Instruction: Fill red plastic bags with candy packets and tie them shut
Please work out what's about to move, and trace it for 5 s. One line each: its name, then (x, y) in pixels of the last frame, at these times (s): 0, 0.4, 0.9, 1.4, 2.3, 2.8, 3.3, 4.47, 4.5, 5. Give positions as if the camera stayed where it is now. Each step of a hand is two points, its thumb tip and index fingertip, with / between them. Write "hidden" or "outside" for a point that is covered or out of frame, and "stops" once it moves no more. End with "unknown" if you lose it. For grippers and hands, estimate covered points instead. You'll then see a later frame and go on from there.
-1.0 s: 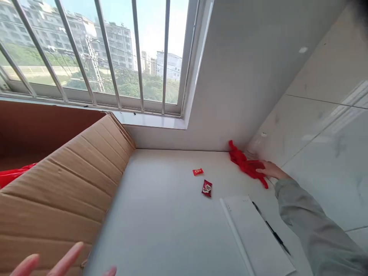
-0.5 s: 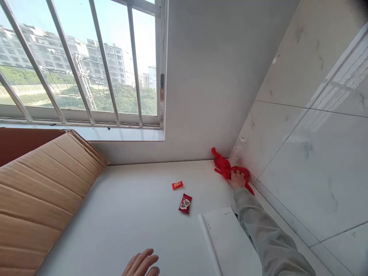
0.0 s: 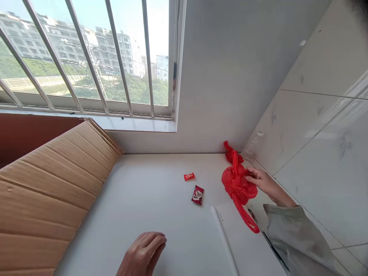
red plastic bag: (239, 185) (159, 244) (158, 252) (158, 250) (146, 251) (151, 253) (168, 239) (152, 259) (153, 260) (154, 270)
left hand: (163, 245)/(167, 245) (136, 240)/(139, 224) (164, 264)/(159, 233) (144, 249)/(145, 252) (114, 243)/(115, 246) outside/(86, 258) (170, 252)/(167, 258) outside/(96, 263) outside/(93, 265) (137, 261)/(152, 251)
right hand: (242, 175)/(240, 178) (164, 219)/(159, 220) (161, 246)/(152, 236) (176, 235)/(177, 238) (183, 221)/(191, 224) (178, 221)/(184, 218) (186, 212)/(185, 203) (195, 257)/(184, 219) (194, 260)/(183, 221) (177, 275)/(183, 256)

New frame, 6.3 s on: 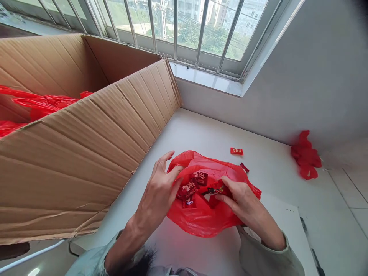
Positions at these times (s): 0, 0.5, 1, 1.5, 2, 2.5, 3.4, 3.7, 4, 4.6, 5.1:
red plastic bag: (204, 198) (202, 195) (202, 195) (202, 188) (205, 189) (205, 192) (205, 192) (205, 192) (205, 192) (201, 194) (201, 198)
dark red candy packet: hidden hidden hidden hidden hidden (193, 191) (195, 187) (207, 193) (268, 168) (256, 173) (256, 173)
red snack packet with yellow print: (217, 189) (222, 200) (227, 210) (219, 195) (228, 194) stops
red, black and white snack packet: (207, 194) (205, 189) (206, 202) (205, 192) hidden hidden hidden hidden (209, 192) stops
left hand: (178, 176)/(186, 171) (206, 197)/(204, 180) (206, 214)/(205, 208) (188, 184)/(192, 192) (177, 191)/(187, 185) (197, 197)/(193, 198) (190, 187)/(193, 191) (199, 197)/(200, 197) (183, 188)/(185, 188) (184, 216)/(191, 209) (184, 230)/(186, 239)
right hand: (217, 193)/(221, 197) (217, 185)/(218, 183) (219, 188)/(218, 192) (215, 185)/(214, 184) (198, 187)/(187, 184) (200, 189)/(199, 196) (201, 185)/(193, 179) (213, 191)/(212, 190) (274, 170)/(274, 168) (219, 189)/(212, 189) (199, 204)/(194, 199)

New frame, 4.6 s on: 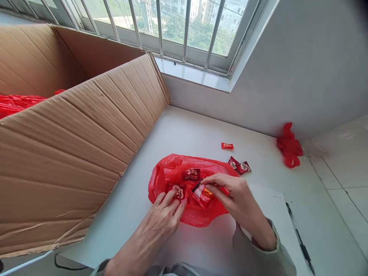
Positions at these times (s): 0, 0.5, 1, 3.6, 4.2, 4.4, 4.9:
dark red candy packet: (191, 174) (191, 174) (191, 174) hidden hidden (222, 186) (217, 157)
left hand: (176, 215)/(184, 208) (176, 229)/(178, 238) (172, 176)/(176, 177) (173, 173)/(180, 160) (173, 175)/(178, 155) (164, 170)/(169, 152) (163, 171)/(168, 152)
right hand: (208, 185)/(202, 186) (191, 202)/(186, 197) (193, 200)/(191, 201) unknown

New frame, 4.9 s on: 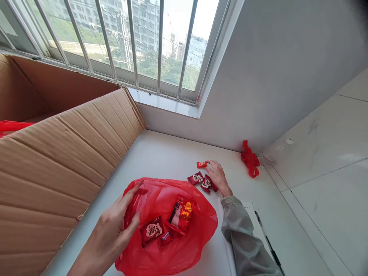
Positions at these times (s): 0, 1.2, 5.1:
red plastic bag: (168, 226) (163, 231) (181, 229)
small orange-red candy packet: (202, 165) (149, 217) hidden
left hand: (138, 206)/(144, 184) (140, 211)/(147, 192) (156, 259)/(162, 239)
right hand: (203, 167)/(204, 163) (198, 206)/(189, 190) (221, 187)/(220, 208)

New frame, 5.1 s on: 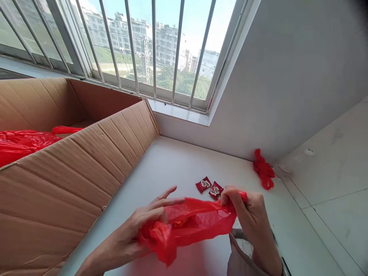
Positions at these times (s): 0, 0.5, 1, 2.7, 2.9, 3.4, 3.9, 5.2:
red plastic bag: (190, 224) (177, 227) (179, 254) (175, 246) (175, 242) (180, 222) (175, 232) (176, 232)
right hand: (229, 189)/(228, 210) (172, 244)/(180, 266) (174, 242)/(182, 232) (182, 215)/(185, 226) (199, 211)/(208, 225) (212, 192)/(216, 205) (193, 180)/(197, 192) (183, 201)/(185, 216)

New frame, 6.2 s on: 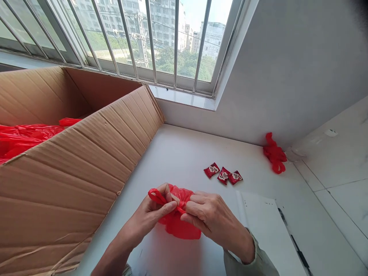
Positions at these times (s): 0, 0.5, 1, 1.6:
red plastic bag: (181, 215) (185, 222) (176, 226) (178, 222)
left hand: (179, 202)/(170, 210) (178, 219)/(180, 222) (174, 209)/(182, 207) (164, 209)/(159, 217)
right hand: (181, 215)/(197, 222) (188, 207)/(183, 211) (182, 211)/(179, 209) (196, 205)/(194, 215)

